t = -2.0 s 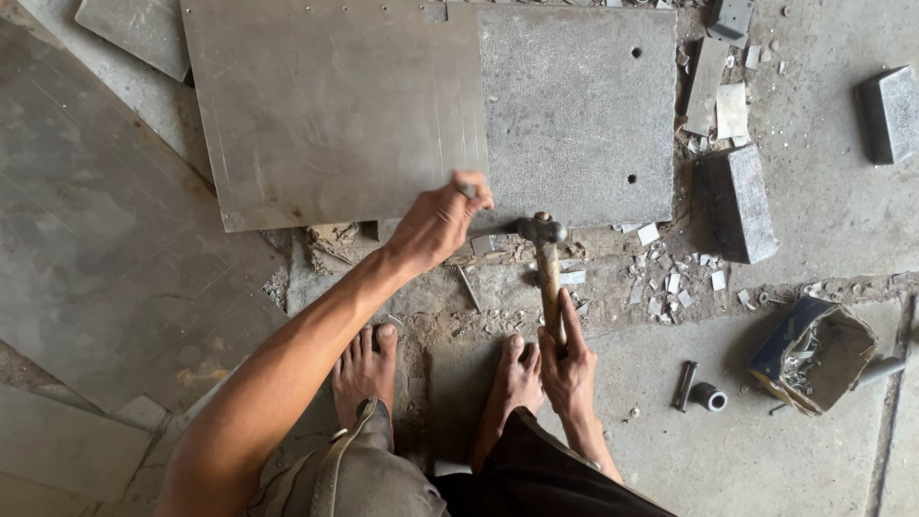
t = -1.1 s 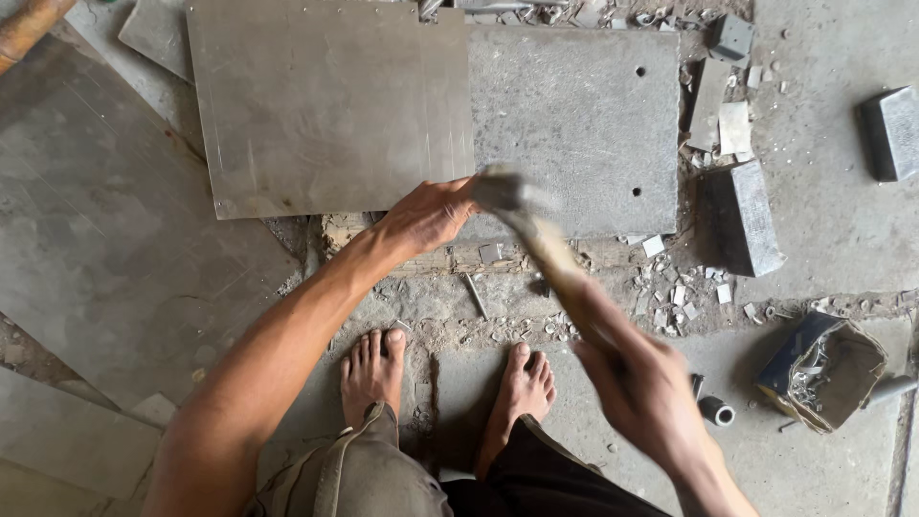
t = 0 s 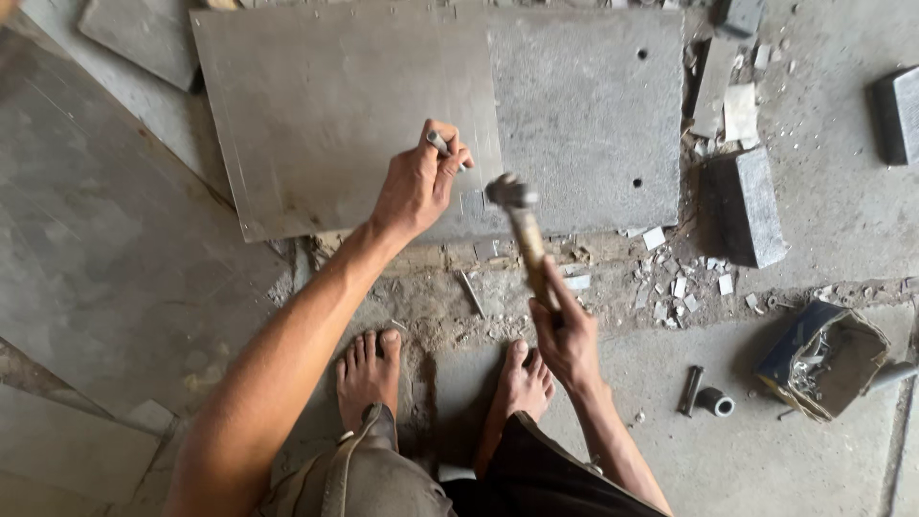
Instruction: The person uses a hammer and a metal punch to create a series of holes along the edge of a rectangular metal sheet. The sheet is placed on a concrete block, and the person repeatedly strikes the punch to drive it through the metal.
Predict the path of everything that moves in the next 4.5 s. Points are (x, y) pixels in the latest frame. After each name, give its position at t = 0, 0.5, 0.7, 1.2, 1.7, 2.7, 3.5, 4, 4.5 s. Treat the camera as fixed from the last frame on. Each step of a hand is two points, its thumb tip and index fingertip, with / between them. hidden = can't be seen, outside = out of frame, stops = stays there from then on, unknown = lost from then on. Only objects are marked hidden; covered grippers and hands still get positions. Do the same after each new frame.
ball-peen hammer with wooden handle: (527, 241) (542, 251) (545, 252) (546, 255) (546, 255) (547, 253) (662, 286) (684, 334) (584, 260)
slim metal punch: (448, 151) (329, 259) (332, 238) (325, 241) (329, 243) (386, 169) (481, 158) (491, 180) (436, 153)
rectangular metal sheet with notched corners: (349, 121) (347, 100) (358, 80) (357, 86) (360, 86) (358, 91) stops
left hand: (458, 140)/(452, 141) (337, 207)/(338, 237) (341, 190)/(340, 212) (338, 190)/(334, 217) (344, 194)/(344, 216) (374, 162)/(343, 141) (473, 162)/(476, 170) (485, 181)/(487, 175) (444, 157)/(449, 127)
right hand: (540, 302)/(555, 261) (547, 314)/(567, 273) (544, 314)/(567, 272) (544, 315)/(566, 276) (544, 317)/(566, 279) (546, 315)/(568, 273) (626, 379)/(619, 347) (620, 384)/(650, 327) (590, 355)/(617, 296)

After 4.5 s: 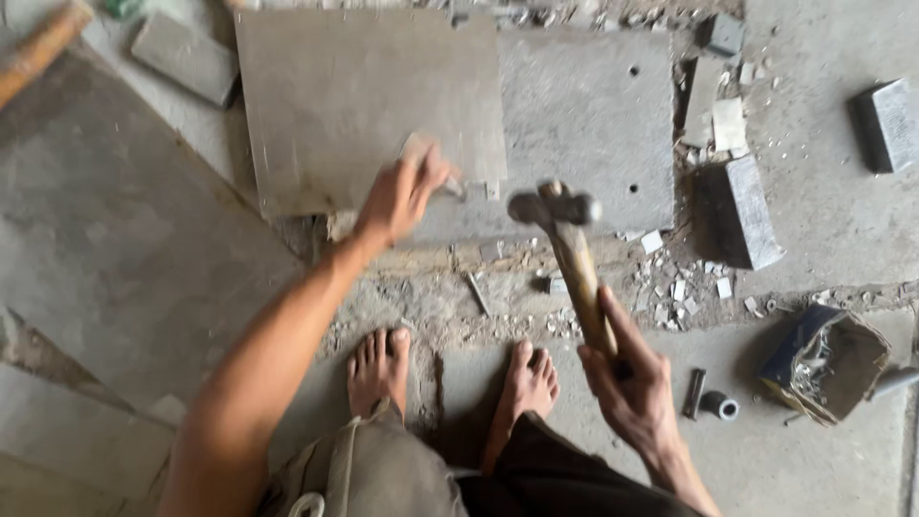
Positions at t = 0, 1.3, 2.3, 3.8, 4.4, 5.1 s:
ball-peen hammer with wooden handle: (574, 258) (515, 239) (536, 277) (537, 281) (785, 348) (559, 262)
slim metal punch: (437, 167) (424, 173) (357, 271) (381, 189) (491, 191) (462, 182)
rectangular metal sheet with notched corners: (373, 109) (373, 109) (381, 99) (380, 117) (388, 139) (388, 139)
left hand: (444, 169)/(448, 143) (428, 158)/(427, 161) (363, 222)/(367, 235) (362, 173)/(344, 160) (488, 191)/(490, 195) (468, 191)/(472, 188)
right hand: (585, 348)/(606, 290) (524, 294)/(537, 250) (537, 339)/(557, 298) (541, 342)/(556, 301) (660, 372)/(649, 354) (587, 348)/(605, 285)

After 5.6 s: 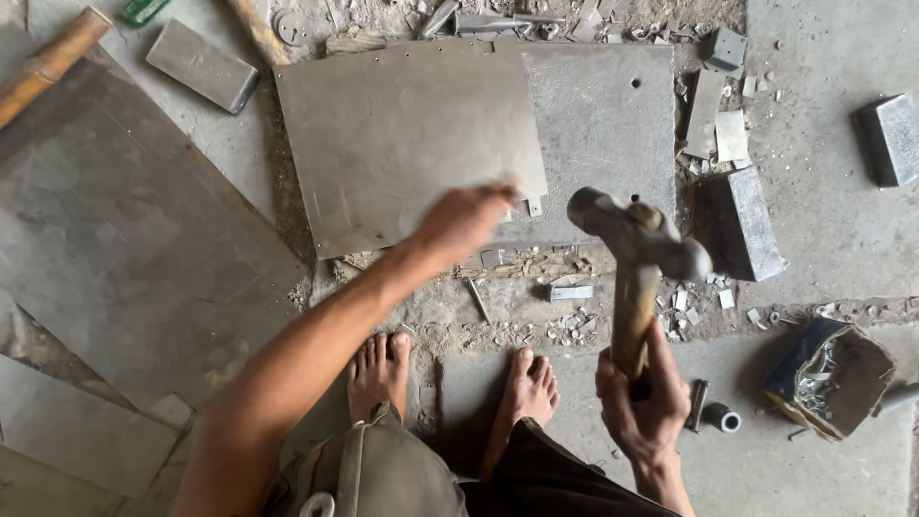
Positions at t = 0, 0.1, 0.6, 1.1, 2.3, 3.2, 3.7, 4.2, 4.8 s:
ball-peen hammer with wooden handle: (636, 284) (596, 286) (527, 264) (541, 294) (548, 292) (549, 238) (558, 263) (590, 305) (514, 268)
slim metal punch: (508, 194) (436, 174) (431, 172) (290, 237) (376, 195) (434, 188) (466, 184) (474, 180) (432, 175)
rectangular metal sheet with notched corners: (412, 142) (412, 142) (412, 142) (403, 140) (412, 123) (418, 141) stops
left hand: (501, 198)/(506, 206) (452, 172)/(455, 174) (442, 167)/(433, 170) (303, 223)/(291, 230) (367, 184)/(355, 173) (467, 206)/(483, 188) (462, 195)/(466, 182) (476, 185)/(488, 186) (439, 171)/(440, 172)
right hand: (614, 365)/(647, 326) (584, 357)/(614, 326) (531, 319)/(546, 282) (540, 352)/(559, 315) (545, 353)/(566, 311) (588, 342)/(600, 280) (583, 349)/(598, 289) (586, 371)/(613, 335) (527, 327)/(534, 287)

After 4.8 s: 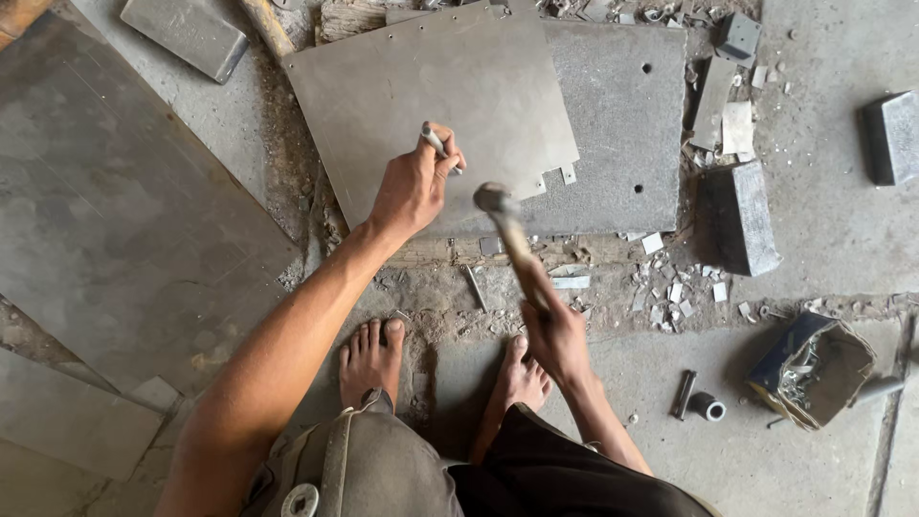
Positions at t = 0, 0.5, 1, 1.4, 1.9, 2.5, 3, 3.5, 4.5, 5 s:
ball-peen hammer with wooden handle: (518, 251) (548, 284) (547, 279) (547, 277) (550, 279) (816, 323) (557, 242) (616, 284) (506, 235) (590, 311)
slim metal punch: (441, 151) (323, 217) (321, 150) (337, 171) (394, 165) (497, 178) (516, 200) (535, 222) (435, 150) (369, 213)
rectangular metal sheet with notched corners: (432, 119) (435, 123) (446, 73) (449, 86) (447, 87) (458, 101) stops
left hand: (448, 147)/(449, 148) (342, 213)/(334, 219) (354, 164)/(348, 177) (356, 175)/(352, 191) (389, 156)/(345, 141) (478, 181)/(478, 183) (481, 189)/(499, 167) (519, 234)/(496, 247) (442, 160)/(440, 155) (393, 219)/(354, 184)
right hand: (528, 312)/(538, 272) (544, 339)/(565, 304) (544, 337)/(565, 298) (542, 336)/(566, 298) (550, 339)/(571, 297) (648, 354)/(661, 305) (583, 335)/(592, 272) (602, 361)/(635, 320) (522, 301)/(534, 260) (589, 333)/(602, 312)

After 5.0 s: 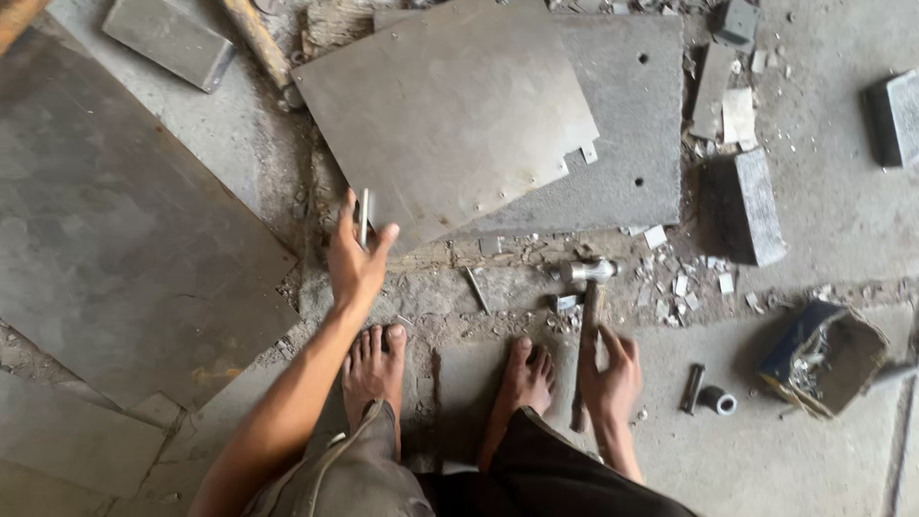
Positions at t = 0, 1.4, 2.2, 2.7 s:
ball-peen hammer with wooden handle: (589, 319) (607, 332) (587, 333) (651, 249)
slim metal punch: (363, 227) (419, 177) (510, 125) (537, 150)
rectangular metal sheet with notched corners: (447, 118) (403, 165) (390, 167) (390, 167)
left hand: (388, 231)/(347, 198) (418, 180)/(423, 171) (513, 122)/(518, 124) (523, 146)/(535, 143)
right hand: (590, 339)/(603, 318) (478, 276)/(497, 226) (571, 368)/(577, 342) (634, 302)/(666, 268)

